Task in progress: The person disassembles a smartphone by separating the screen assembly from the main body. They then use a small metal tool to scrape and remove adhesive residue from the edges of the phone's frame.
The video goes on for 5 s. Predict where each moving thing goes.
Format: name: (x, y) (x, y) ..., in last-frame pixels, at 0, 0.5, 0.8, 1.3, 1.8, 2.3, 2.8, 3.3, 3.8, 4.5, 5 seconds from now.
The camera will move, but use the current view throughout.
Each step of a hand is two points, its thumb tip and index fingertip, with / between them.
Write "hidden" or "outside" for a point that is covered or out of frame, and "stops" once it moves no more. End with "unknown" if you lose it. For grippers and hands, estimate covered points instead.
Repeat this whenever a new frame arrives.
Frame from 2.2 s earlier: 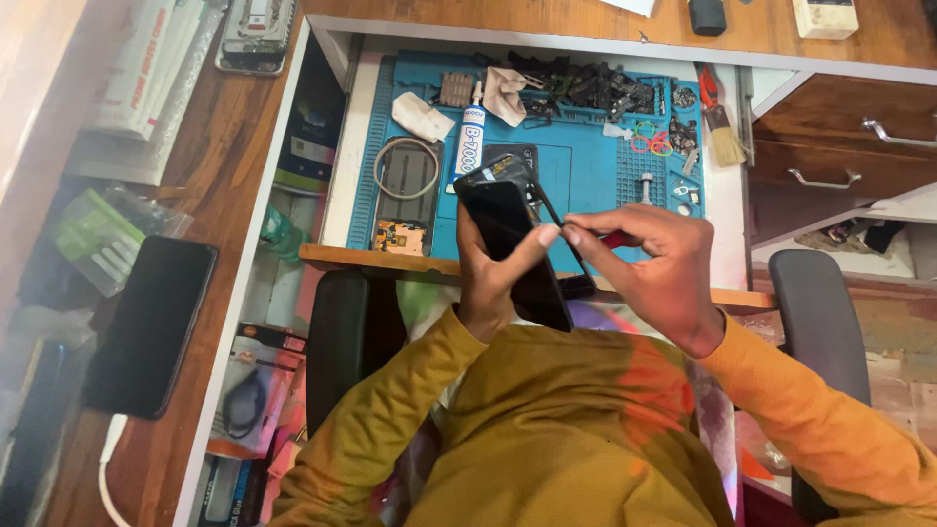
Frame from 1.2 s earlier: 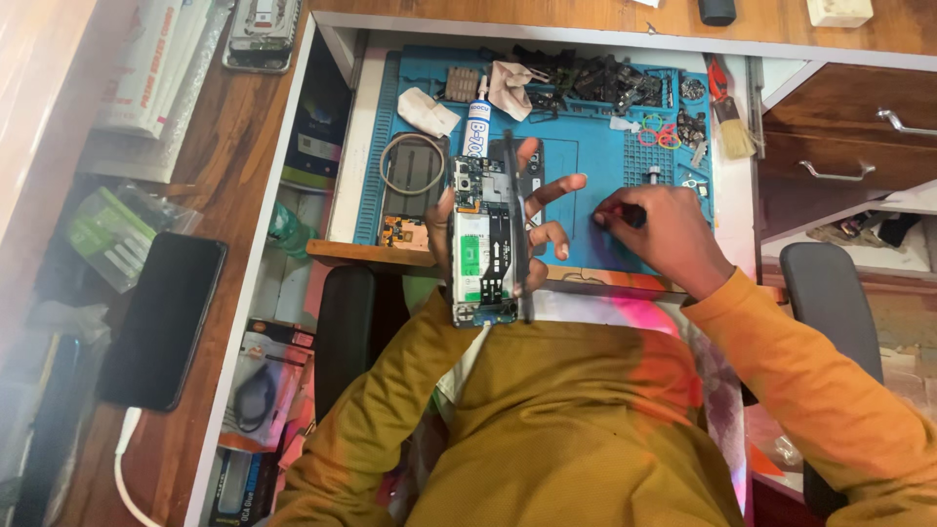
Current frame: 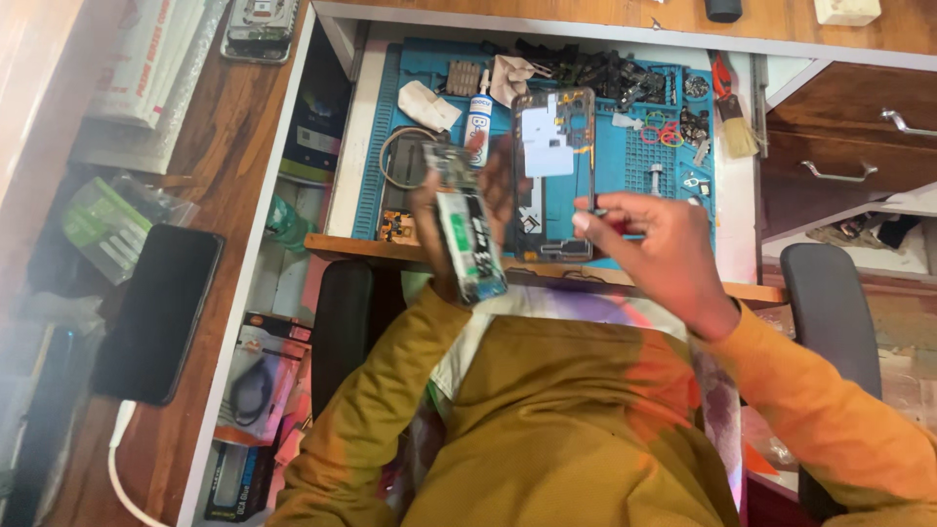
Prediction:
smartphone body with black screen: (466, 224) (420, 206) (423, 209) (448, 216) (521, 240) (557, 218) (558, 219) (562, 220) (560, 217) (580, 201) (614, 170)
black phone back frame: (553, 174) (509, 187) (507, 192) (503, 190) (520, 145) stops
red-handled screwdriver: (615, 218) (575, 214) (569, 221) hidden hidden hidden hidden hidden hidden (636, 226) (647, 222)
left hand: (429, 168)/(480, 130) (372, 163)/(423, 121) (367, 165)/(432, 112) (386, 169)/(461, 113) (492, 195)/(509, 115) (547, 202)/(536, 186) (530, 196)/(539, 181) (522, 203)/(532, 194) (528, 207)/(541, 192) (563, 226)/(562, 203) (588, 250)/(587, 232)
right hand: (584, 223)/(584, 203) (537, 213)/(532, 211) (533, 221)/(534, 218) (535, 215)/(544, 208) (537, 272)/(519, 232) (561, 266)/(559, 228) (561, 265)/(561, 226) (563, 268)/(566, 226) (561, 267)/(571, 222) (595, 229)/(585, 200) (609, 211)/(607, 180)

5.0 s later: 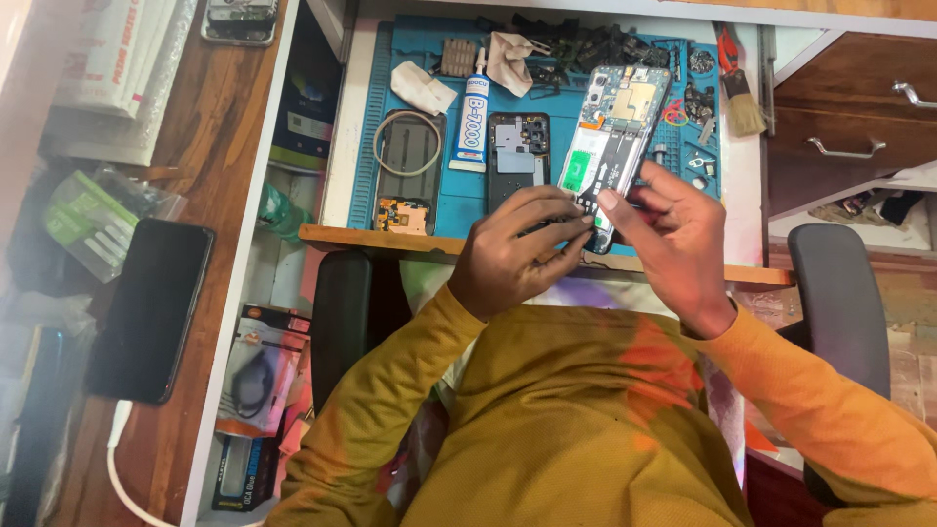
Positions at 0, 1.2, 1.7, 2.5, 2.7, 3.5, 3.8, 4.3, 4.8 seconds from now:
smartphone body with black screen: (609, 155) (540, 201) (499, 201) (554, 249) (556, 255) (564, 261) (563, 261) (581, 274) (577, 278)
small metal blade: (611, 201) (611, 201) (611, 201) (657, 164) (671, 186) (657, 215) (653, 215) (627, 218) (622, 218)
red-handled screwdriver: (644, 209) hidden hidden (716, 203) (743, 235) (728, 252) (726, 252) hidden hidden
left hand: (582, 241)/(582, 222) (571, 210)/(566, 160) (429, 159)/(513, 121) (493, 185)/(582, 155) (494, 186)/(589, 156) (505, 205)/(602, 190) (505, 205)/(604, 194) (550, 218)/(630, 186) (554, 222)/(624, 204)
right hand: (605, 199)/(602, 166) (558, 269)/(572, 209) (650, 193)/(656, 173) (667, 178)/(662, 158) (686, 196)/(682, 175) (673, 220)/(672, 199) (672, 221)/(670, 200) (654, 224)/(658, 197) (644, 223)/(652, 197)

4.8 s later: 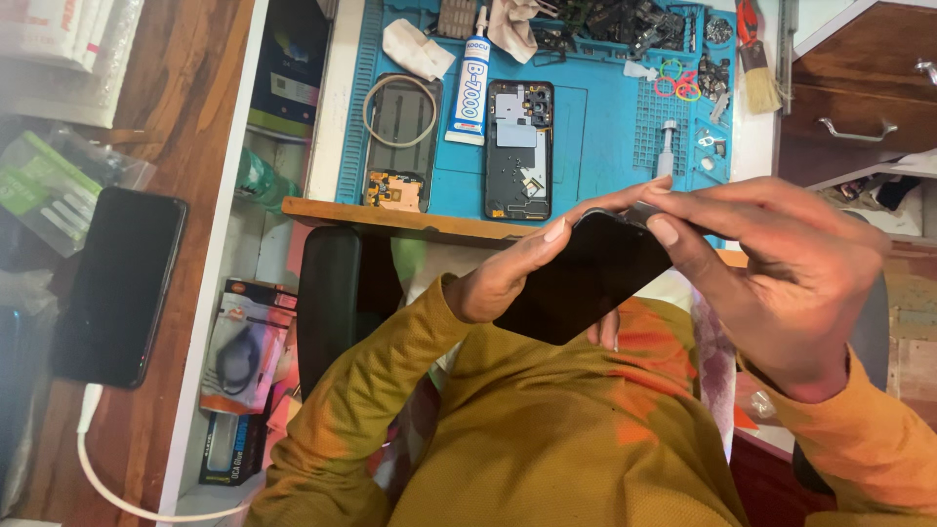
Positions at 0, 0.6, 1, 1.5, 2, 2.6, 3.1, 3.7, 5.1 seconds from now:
smartphone body with black screen: (583, 277) (576, 275) (574, 276) (569, 275) (576, 275) (585, 279) (589, 288) (605, 284) (677, 147)
small metal blade: (638, 215) (628, 215) (625, 216) (621, 216) (625, 220) (634, 224) (635, 240) (623, 278) (713, 74)
left hand: (560, 216)/(637, 195) (558, 216)/(637, 197) (555, 216)/(638, 198) (551, 215)/(641, 197) (566, 221)/(637, 209) (577, 223)/(646, 201) (577, 238)/(657, 225) (575, 279)/(645, 256) (682, 100)/(694, 25)
right hand: (663, 220)/(673, 192) (653, 220)/(668, 197) (651, 221)/(664, 195) (646, 233)/(644, 205) (647, 221)/(646, 202) (656, 229)/(656, 207) (664, 251)/(659, 228) (657, 281)/(655, 250) (739, 68)/(740, 47)

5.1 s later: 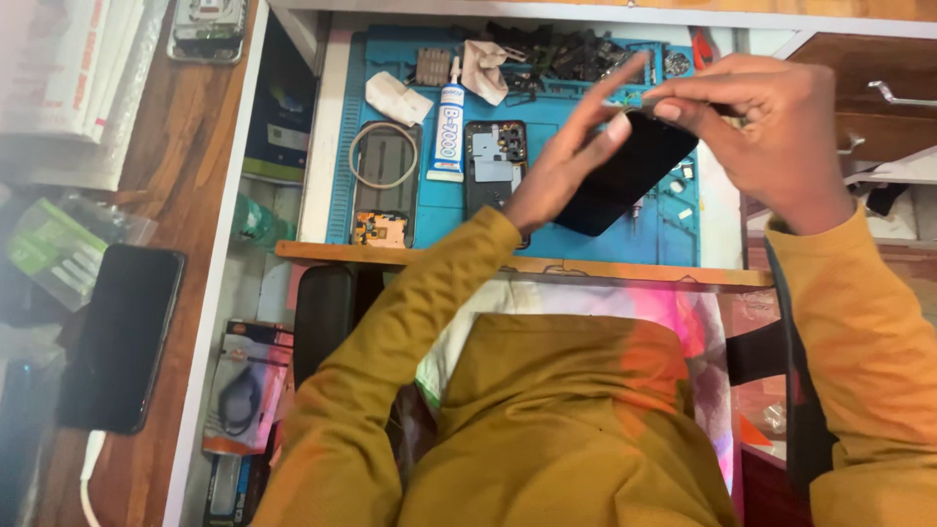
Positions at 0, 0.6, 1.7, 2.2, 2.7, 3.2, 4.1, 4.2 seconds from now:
small metal blade: (644, 110) (622, 117) (622, 126) (630, 142) (614, 141) (615, 148) (652, 161) (651, 159)
left hand: (620, 133)/(630, 67) (655, 190)/(593, 110) (654, 199)/(604, 109) (651, 201)/(600, 109) (648, 199)/(598, 112) (646, 201)/(600, 119) (645, 194)/(590, 107) (648, 194)/(591, 109)
right hand: (665, 104)/(664, 85) (640, 117)/(636, 101) (645, 129)/(647, 106) (645, 142)/(645, 116) (639, 154)/(637, 129) (646, 166)/(637, 140) (667, 181)/(661, 152) (667, 177)/(661, 151)

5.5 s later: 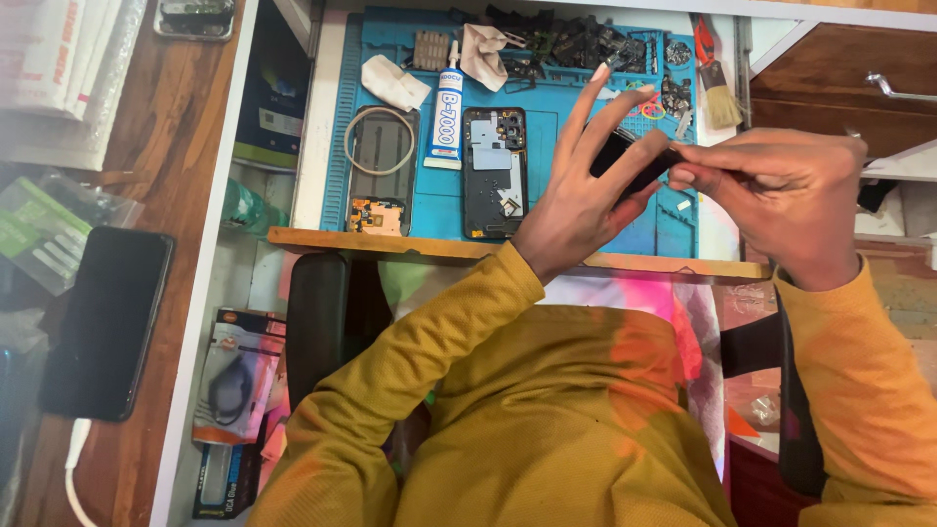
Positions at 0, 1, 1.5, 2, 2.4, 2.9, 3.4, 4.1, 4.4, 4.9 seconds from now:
smartphone body with black screen: (632, 164) (634, 177) (603, 194) (595, 209) (598, 201) (601, 183) (596, 186) (589, 186) stops
small metal blade: (674, 152) (669, 169) (649, 195) (633, 218) (631, 212) (634, 205) (628, 200) (618, 204) (614, 202) (606, 214)
left hand: (654, 188)/(667, 141) (655, 198)/(670, 142) (629, 219)/(634, 162) (613, 233)/(618, 186) (623, 224)/(626, 173) (642, 186)/(619, 151) (626, 176)/(618, 151) (614, 165)/(613, 134) (614, 164)/(618, 128) (607, 170)/(612, 138)
right hand: (687, 159)/(683, 148) (682, 180)/(694, 162) (647, 211)/(665, 193) (627, 238)/(644, 222) (625, 229)/(640, 219) (637, 210)/(646, 203) (625, 218)/(633, 209) (617, 221)/(623, 214) (614, 221)/(619, 214) (611, 222)/(611, 218)

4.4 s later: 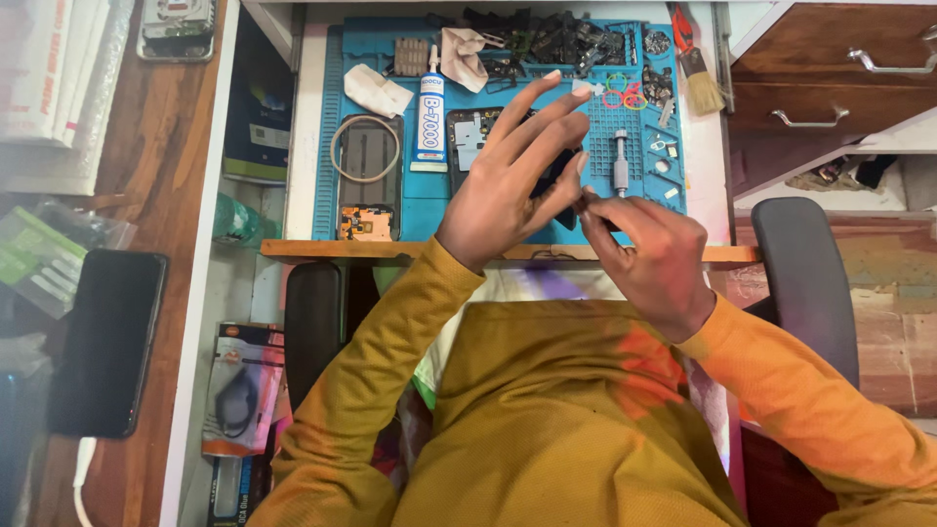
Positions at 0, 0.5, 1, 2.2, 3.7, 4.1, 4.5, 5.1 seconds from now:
smartphone body with black screen: (556, 183) (553, 184) (550, 185) (544, 176) (521, 163) (531, 174) (545, 195) (557, 198)
small metal blade: (584, 198) (578, 210) (578, 211) (570, 216) (676, 155) (668, 150) stops
left hand: (582, 161)/(581, 126) (576, 167)/(576, 136) (569, 180)/(577, 130) (542, 161)/(526, 119) (531, 184)/(485, 84) (544, 206)/(490, 96) (543, 223)/(505, 105) (542, 217)/(516, 130)
right hand: (589, 216)/(593, 209) (587, 217)/(587, 214) (578, 228)/(586, 220) (574, 235)/(567, 217) (678, 144)/(670, 128) (573, 219)/(569, 142) (569, 251)/(560, 183) (585, 244)/(557, 194)

